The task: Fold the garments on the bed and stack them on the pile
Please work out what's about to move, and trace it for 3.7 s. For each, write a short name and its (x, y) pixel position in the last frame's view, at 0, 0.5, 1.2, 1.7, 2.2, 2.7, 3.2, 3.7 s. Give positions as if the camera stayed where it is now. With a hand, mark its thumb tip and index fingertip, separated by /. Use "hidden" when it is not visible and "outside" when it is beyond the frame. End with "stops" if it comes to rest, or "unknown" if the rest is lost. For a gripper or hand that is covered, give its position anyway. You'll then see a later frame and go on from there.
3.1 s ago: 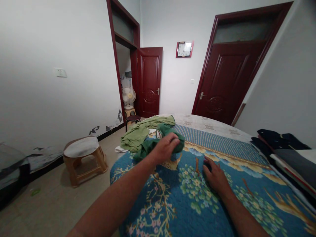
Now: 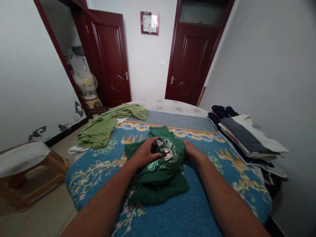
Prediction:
dark green printed T-shirt: (160, 168) (163, 162) (163, 157) (165, 155) (168, 151) (170, 151) (174, 151) (175, 152)
left hand: (161, 156)/(159, 140) (139, 138)/(139, 139) (130, 142)/(130, 138) unknown
right hand: (175, 145)/(174, 144) (192, 130)/(191, 131) (190, 135)/(191, 134) (183, 146)/(181, 146) (203, 133)/(205, 133) (192, 142)/(193, 132) (203, 137)/(203, 132) (196, 151)/(196, 144)

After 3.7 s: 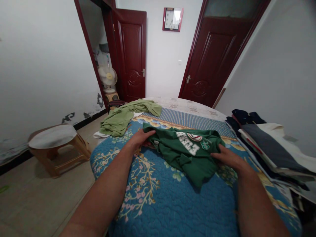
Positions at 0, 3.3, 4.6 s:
dark green printed T-shirt: (188, 151) (164, 135) (174, 136)
left hand: (155, 134)/(153, 133) (132, 121)/(134, 119) (148, 134)/(145, 119)
right hand: (210, 154)/(211, 147) (208, 121)/(207, 117) (200, 142)/(206, 140)

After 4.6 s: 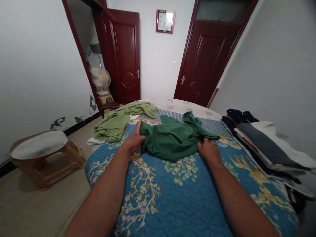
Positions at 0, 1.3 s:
dark green printed T-shirt: (174, 138) (164, 135)
right hand: (199, 143)/(205, 141) (225, 143)/(226, 140)

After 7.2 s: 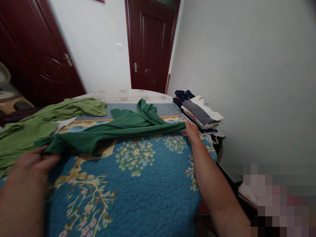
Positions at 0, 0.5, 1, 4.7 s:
dark green printed T-shirt: (121, 128) (123, 133) (123, 133) (126, 132)
right hand: (185, 121)/(184, 125) (185, 125)/(185, 126) (179, 125)/(183, 127) (193, 128)/(192, 125)

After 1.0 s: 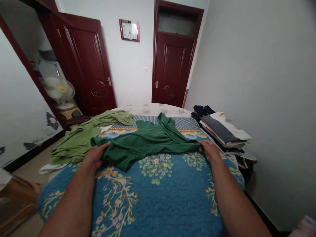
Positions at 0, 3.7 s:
left hand: (113, 143)/(111, 142) (113, 175)/(99, 161)
right hand: (198, 139)/(202, 142) (213, 144)/(212, 141)

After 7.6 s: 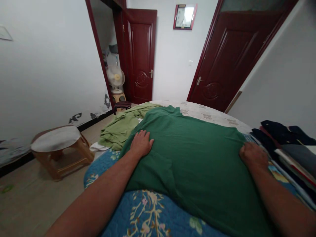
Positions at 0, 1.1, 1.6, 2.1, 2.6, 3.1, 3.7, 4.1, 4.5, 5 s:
dark green printed T-shirt: (190, 161) (185, 156) stops
left hand: (154, 140)/(150, 133) (163, 149)/(160, 137) (162, 147)/(160, 136) (197, 157)/(199, 144) (211, 149)/(207, 140) (176, 131)/(171, 124) (230, 165)/(229, 154) (217, 140)/(213, 134) (200, 132)/(197, 125) (181, 137)/(179, 129)

